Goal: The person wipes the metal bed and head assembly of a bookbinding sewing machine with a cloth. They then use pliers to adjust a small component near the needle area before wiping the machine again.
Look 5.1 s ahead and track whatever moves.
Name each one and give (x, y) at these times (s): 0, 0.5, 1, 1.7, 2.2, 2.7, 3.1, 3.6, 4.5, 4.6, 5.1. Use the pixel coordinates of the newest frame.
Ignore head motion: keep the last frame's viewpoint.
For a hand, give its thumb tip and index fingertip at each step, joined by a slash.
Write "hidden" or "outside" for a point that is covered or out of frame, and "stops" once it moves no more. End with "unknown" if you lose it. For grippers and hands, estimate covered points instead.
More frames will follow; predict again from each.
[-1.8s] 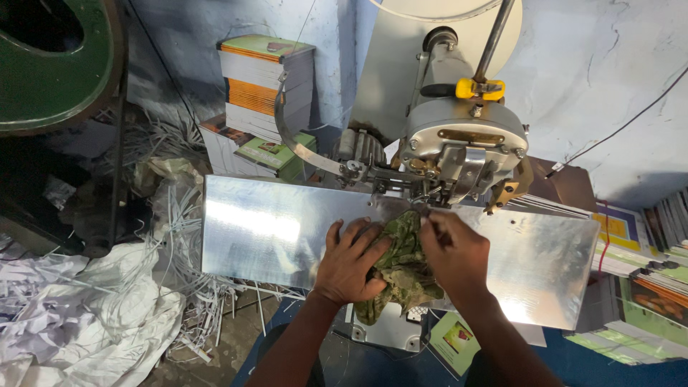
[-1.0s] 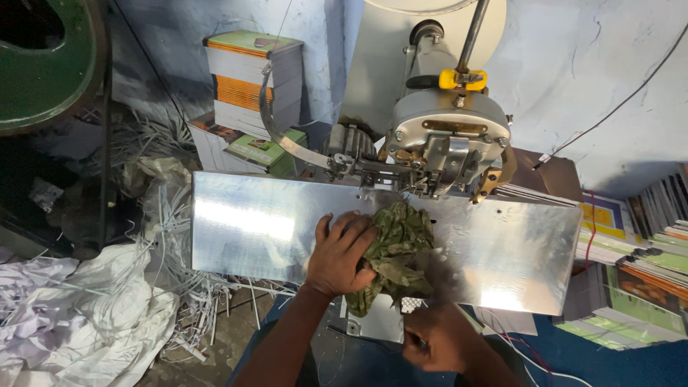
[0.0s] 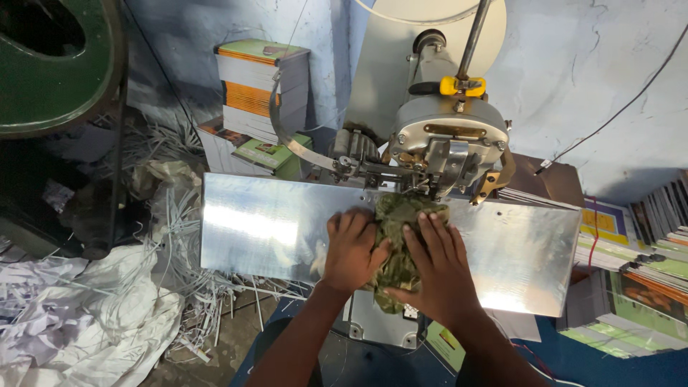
olive green cloth rag: (402, 242) (400, 248) (416, 249) (490, 231) (509, 230) (460, 235) (428, 235) (458, 237) (525, 234) (526, 234) (516, 270)
left hand: (389, 243)/(376, 229) (395, 240)/(383, 244) (407, 242)/(391, 240) (398, 242)/(390, 242) (401, 240)/(391, 242) (403, 241)/(390, 245) (402, 241)/(388, 247) (401, 242)/(390, 244) (419, 252)/(417, 248) stops
right hand: (388, 291)/(408, 227) (404, 262)/(415, 225) (431, 260)/(442, 236) (500, 237)/(522, 219) (517, 238)/(539, 210) (468, 239)/(488, 215) (433, 244)/(449, 214) (469, 244)/(489, 216) (540, 237)/(555, 216) (541, 238)/(555, 218) (528, 282)/(546, 263)

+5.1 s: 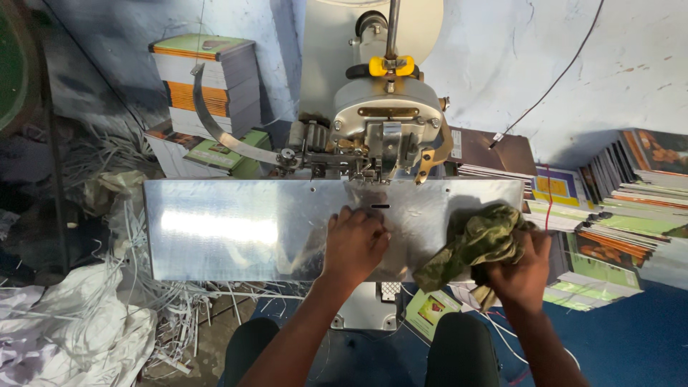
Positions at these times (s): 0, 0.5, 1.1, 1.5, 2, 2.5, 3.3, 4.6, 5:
olive green cloth rag: (477, 244) (456, 249) (420, 243) (387, 238) (345, 231) (305, 233) (250, 236) (205, 214) (213, 189)
left hand: (387, 239)/(380, 234) (377, 236)/(378, 220) (383, 270)/(379, 243) (363, 255)/(347, 231) (340, 250)/(316, 222) (318, 252)/(286, 215) (274, 253)/(235, 216) (230, 212)/(173, 195) (223, 188)/(187, 172)
right hand: (488, 254)/(503, 234) (457, 263)/(477, 241) (420, 261)/(434, 235) (395, 254)/(401, 230) (349, 252)/(356, 226) (329, 256)/(320, 217) (289, 260)/(276, 234) (288, 253)/(281, 225) (287, 254)/(282, 225)

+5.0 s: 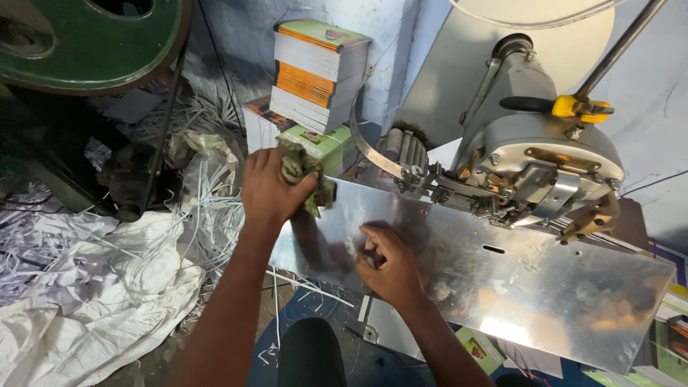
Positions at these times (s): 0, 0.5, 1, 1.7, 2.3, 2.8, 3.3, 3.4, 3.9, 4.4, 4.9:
olive green cloth rag: (303, 175) (346, 192) (361, 207) (368, 216) (359, 125) (349, 139) (348, 153) (346, 153) (357, 169) (365, 183) (349, 206)
left hand: (313, 177)/(284, 153) (364, 198)/(340, 162) (360, 201)/(346, 180) (340, 187)/(349, 185) (343, 211)/(340, 181) (344, 211)/(339, 179) (343, 211)/(339, 182) (343, 211)/(339, 182) (341, 210)/(337, 179) (343, 209)/(337, 178) (326, 209)/(329, 177)
right hand: (357, 258)/(361, 228) (357, 258)/(364, 237) (358, 249)/(371, 220) (357, 198)/(376, 168) (341, 133)/(380, 78) (340, 152)/(365, 94) (349, 170)/(360, 125) (347, 172)/(360, 133) (351, 180)/(374, 158) (365, 195)/(379, 174) (342, 219)/(364, 176)

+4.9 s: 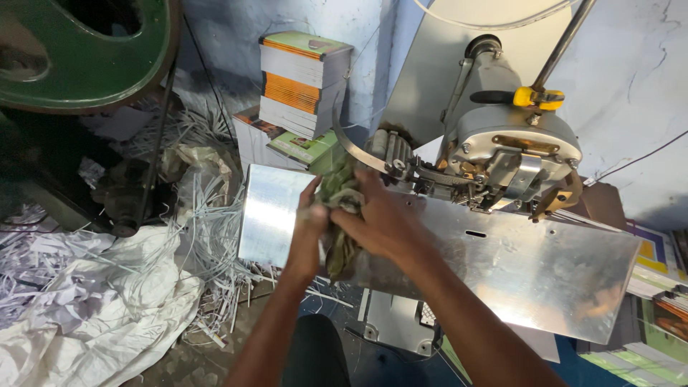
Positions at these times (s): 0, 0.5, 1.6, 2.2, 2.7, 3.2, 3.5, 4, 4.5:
olive green cloth rag: (340, 204) (330, 217) stops
left hand: (318, 208)/(320, 179) (309, 188)/(314, 188) (314, 191)/(315, 187) stops
right hand: (334, 217)/(352, 175) (383, 182)/(389, 154) (391, 171)/(408, 159) (390, 172)/(409, 160) (394, 172)/(408, 158) (385, 173)/(408, 161) (392, 170)/(407, 158) (393, 173)/(407, 158) (389, 168)/(407, 158)

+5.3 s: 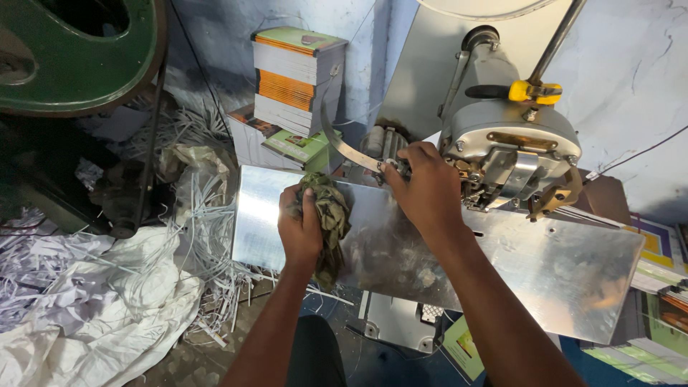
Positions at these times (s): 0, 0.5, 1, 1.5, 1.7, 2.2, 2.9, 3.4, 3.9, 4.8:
olive green cloth rag: (327, 220) (342, 220) (367, 216) (391, 223) (406, 229) (456, 234) (523, 232) (534, 230) (539, 229) (534, 212)
left hand: (307, 191)/(309, 188) (333, 201)/(325, 198) (370, 214)/(356, 214) (391, 218)/(378, 213) (400, 231)/(393, 216) (445, 234)/(436, 209) (508, 231)/(492, 220) (537, 237)/(509, 227) (545, 246)/(531, 211) (512, 263)/(518, 225)
right hand: (388, 169)/(403, 157) (364, 250)/(364, 207) (357, 281)/(383, 217) (391, 260)/(410, 213) (404, 268)/(423, 216) (446, 264)/(476, 218) (490, 276)/(526, 233) (527, 268)/(545, 226) (540, 258)/(552, 220) (536, 209)/(542, 194)

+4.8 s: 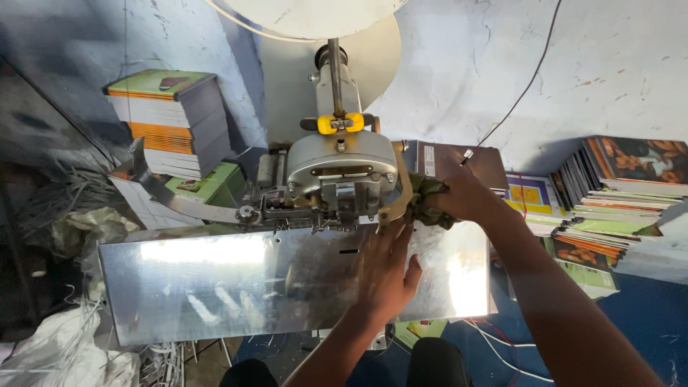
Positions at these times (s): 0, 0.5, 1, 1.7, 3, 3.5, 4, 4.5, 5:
olive green cloth rag: (428, 202) (420, 203) (425, 209) (406, 245) (361, 259) (341, 262) (355, 186) (362, 176) (357, 192)
left hand: (412, 260)/(407, 225) (407, 266)/(401, 230) (402, 261)/(398, 234) (397, 272)/(386, 243) (363, 288)/(350, 257) (360, 286)/(327, 256) (370, 219)/(337, 181) (376, 201)/(353, 174) (383, 224)/(344, 190)
right hand: (428, 200)/(431, 184) (417, 203)/(437, 199) (430, 214)/(425, 203) (406, 274)/(420, 238) (375, 281)/(373, 246) (360, 285)/(353, 252) (378, 212)/(377, 165) (380, 195)/(384, 150) (374, 215)/(377, 174)

